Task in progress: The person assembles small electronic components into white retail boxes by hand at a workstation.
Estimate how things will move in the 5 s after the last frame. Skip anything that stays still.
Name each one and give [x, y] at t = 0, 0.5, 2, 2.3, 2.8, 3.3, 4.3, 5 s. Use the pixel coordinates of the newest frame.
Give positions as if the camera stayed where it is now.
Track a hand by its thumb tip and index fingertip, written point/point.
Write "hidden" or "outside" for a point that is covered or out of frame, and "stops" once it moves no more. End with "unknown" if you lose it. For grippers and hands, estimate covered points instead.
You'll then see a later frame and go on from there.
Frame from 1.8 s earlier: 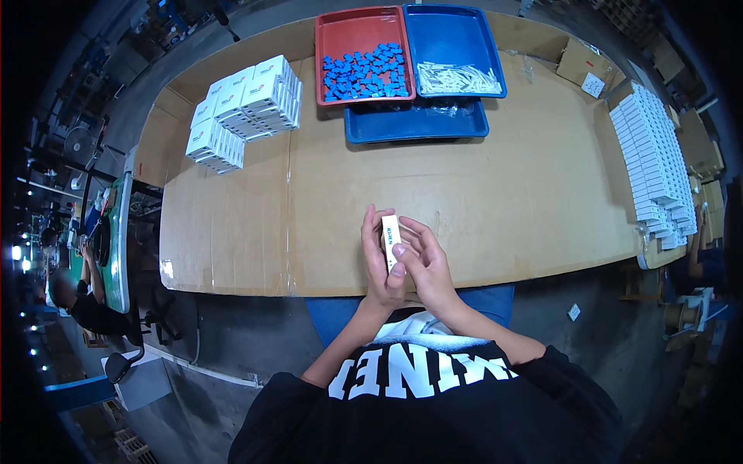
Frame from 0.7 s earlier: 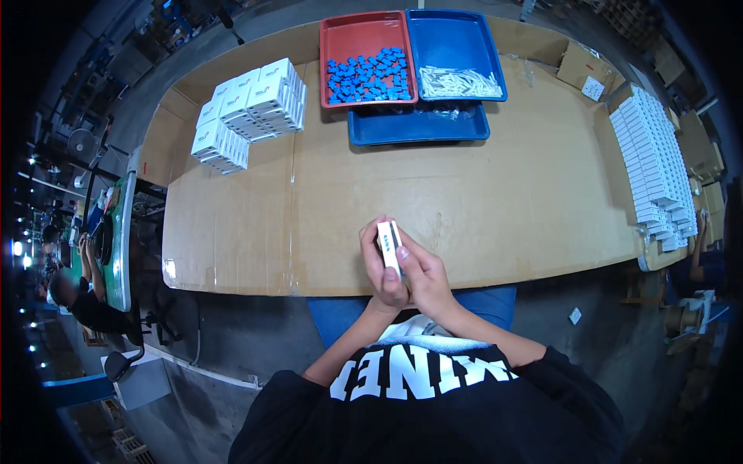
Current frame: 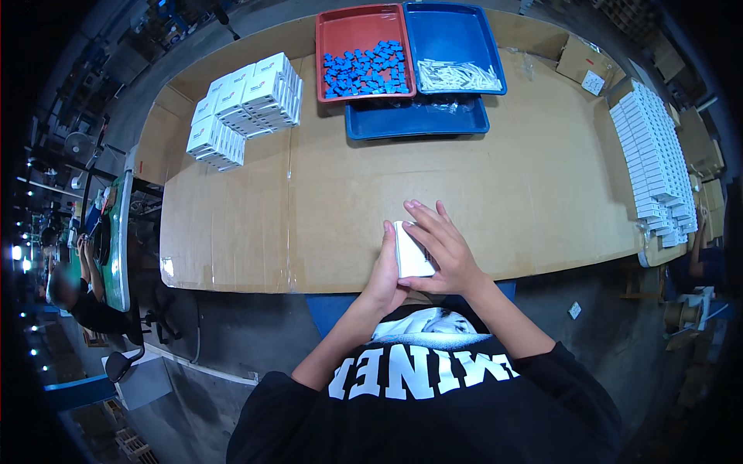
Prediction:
white square faceplate base: [404, 251] [405, 248] [399, 231] [393, 229] [406, 228] [388, 223] [398, 233] [387, 245]
white square faceplate cover: [414, 251] [421, 246] [408, 230] [403, 228] [412, 226] [396, 225] [405, 231] [399, 238]
left hand: [382, 221]/[422, 222] [389, 226]/[426, 225] [399, 227]/[407, 224] [393, 226]/[406, 228] [424, 254]/[395, 198] [371, 233]/[379, 189] [411, 256]/[383, 198] [381, 265]/[386, 219]
right hand: [401, 278]/[404, 223] [408, 279]/[414, 225] [417, 255]/[412, 232] [413, 253]/[410, 229] [418, 231]/[411, 221] [396, 258]/[401, 220] [404, 239]/[403, 214] [399, 253]/[397, 224]

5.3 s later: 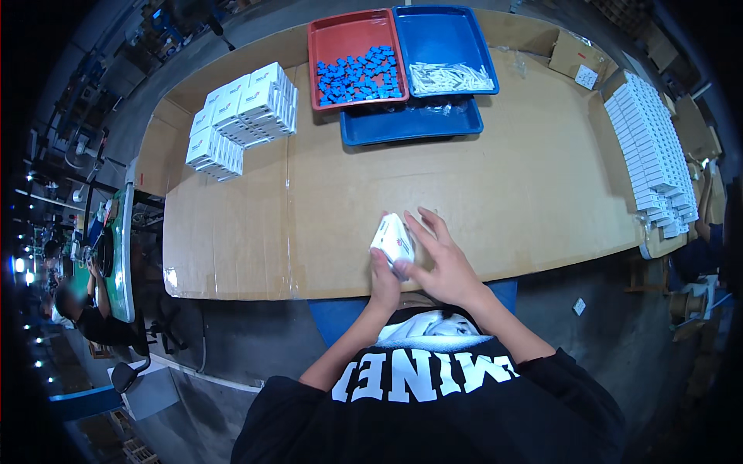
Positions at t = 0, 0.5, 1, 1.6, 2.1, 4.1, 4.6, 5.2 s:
white square faceplate base: [388, 241] [406, 282] [410, 287] [414, 266] [385, 234] [387, 196] stops
white square faceplate cover: [398, 241] [413, 284] [422, 291] [469, 231] [446, 235] [441, 189] stops
small clear plastic bag: hidden hidden hidden hidden hidden [428, 164] [412, 206] [407, 215]
left hand: [370, 248]/[392, 220] [381, 251]/[420, 248] [390, 258]/[426, 258] [388, 244]/[428, 247] [375, 246]/[367, 225] [398, 218]/[388, 197] [409, 199]/[410, 201] [403, 218]/[400, 215]
right hand: [404, 259]/[409, 217] [401, 311]/[395, 257] [410, 315]/[410, 267] [472, 226]/[460, 201] [446, 262]/[450, 249] [446, 160]/[444, 148] [425, 211]/[424, 211] [409, 219]/[411, 220]

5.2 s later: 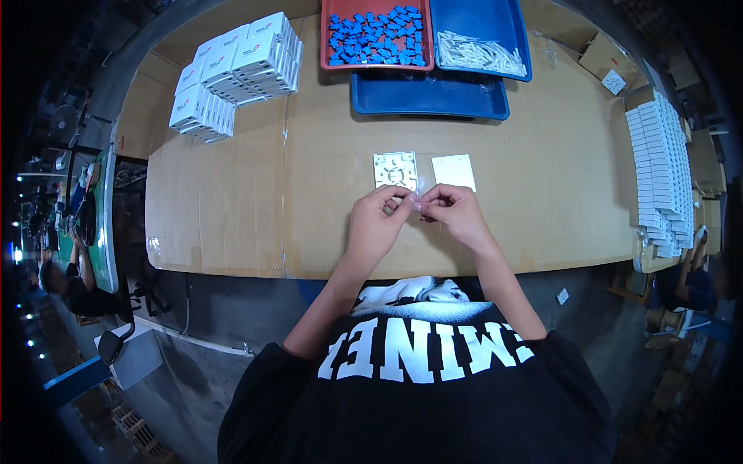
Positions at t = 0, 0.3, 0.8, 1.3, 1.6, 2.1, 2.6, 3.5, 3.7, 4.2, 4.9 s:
small clear plastic bag: [417, 198] [422, 197] [412, 199] [414, 202] [415, 208] [419, 219] [415, 225] [425, 241] [421, 242] [401, 229] [408, 225]
left hand: [412, 203]/[409, 198] [417, 202]/[409, 200] [400, 186]/[409, 189] [426, 213]/[414, 178] [422, 223]/[420, 195] [430, 238]/[426, 208] [429, 237]/[429, 215] [420, 215]/[438, 224] [418, 218]/[435, 225] [389, 210]/[416, 221] [395, 206]/[421, 216]
right hand: [419, 204]/[419, 203] [424, 191]/[422, 187] [423, 196]/[419, 186] [426, 200]/[416, 197] [426, 206]/[419, 202] [431, 219]/[422, 202] [438, 214]/[435, 199] [423, 222]/[416, 238] [421, 223]/[413, 236] [464, 67]/[462, 64] [454, 49]/[454, 49]

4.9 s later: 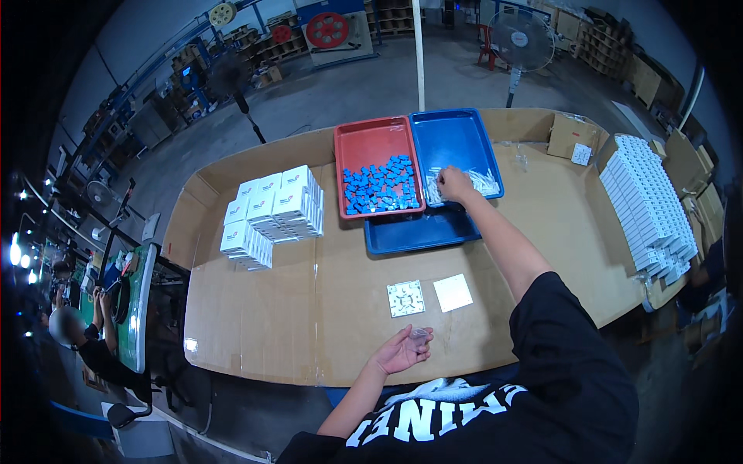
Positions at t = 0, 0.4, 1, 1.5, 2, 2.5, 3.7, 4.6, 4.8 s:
small metal screw: hidden hidden [455, 167] [444, 302] [436, 317] hidden hidden hidden hidden
white plastic wall plug: hidden hidden hidden hidden hidden hidden hidden [470, 170] [474, 230]
left hand: [407, 324]/[430, 330] [408, 325]/[431, 330] [407, 325]/[430, 331] [418, 318]/[443, 319] [420, 321]/[442, 326] [422, 323]/[440, 327] [417, 318]/[440, 319] stops
right hand: [440, 183]/[440, 183] [440, 187]/[442, 186] [451, 169]/[451, 168] [448, 299]/[445, 296] [441, 316]/[437, 315] [435, 324]/[431, 330] [454, 189]/[456, 182] [477, 173]/[474, 171] [482, 229]/[477, 226]

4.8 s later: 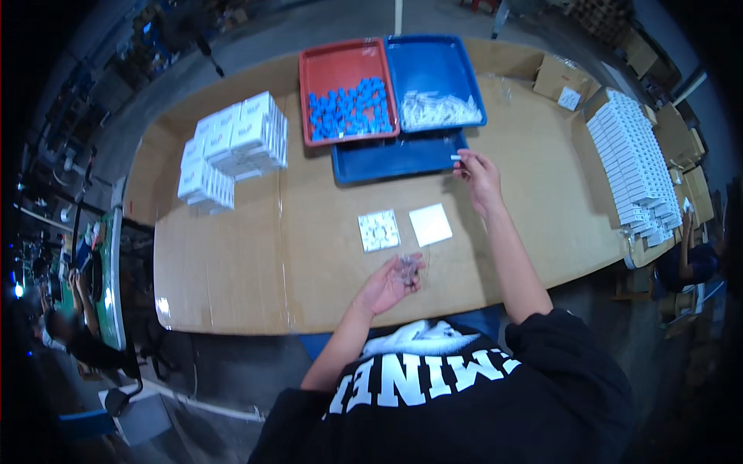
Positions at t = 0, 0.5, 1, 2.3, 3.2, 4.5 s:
white plastic wall plug: [456, 158] [428, 245] [410, 265] hidden [406, 278] [406, 279]
right hand: [465, 157]/[460, 154] [436, 245]/[436, 241] [418, 261]/[415, 258] [402, 268]/[401, 273] [432, 108]/[429, 105] [447, 77]/[446, 76]

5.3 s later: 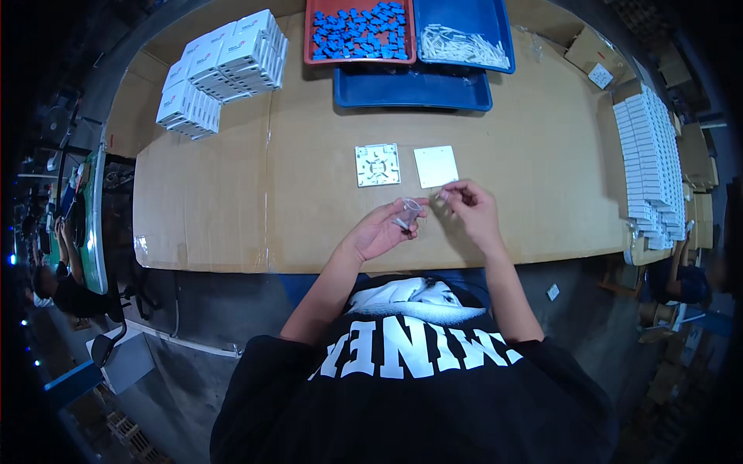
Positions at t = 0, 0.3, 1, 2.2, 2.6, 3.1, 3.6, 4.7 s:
small metal screw: [441, 196] [417, 195] hidden hidden hidden hidden hidden hidden
right hand: [444, 194]/[444, 189] [428, 197]/[426, 192] [414, 205]/[409, 210] [412, 186]/[408, 199] [411, 185]/[405, 188] [466, 53]/[462, 45] [451, 40]/[447, 36] [454, 134]/[450, 129]

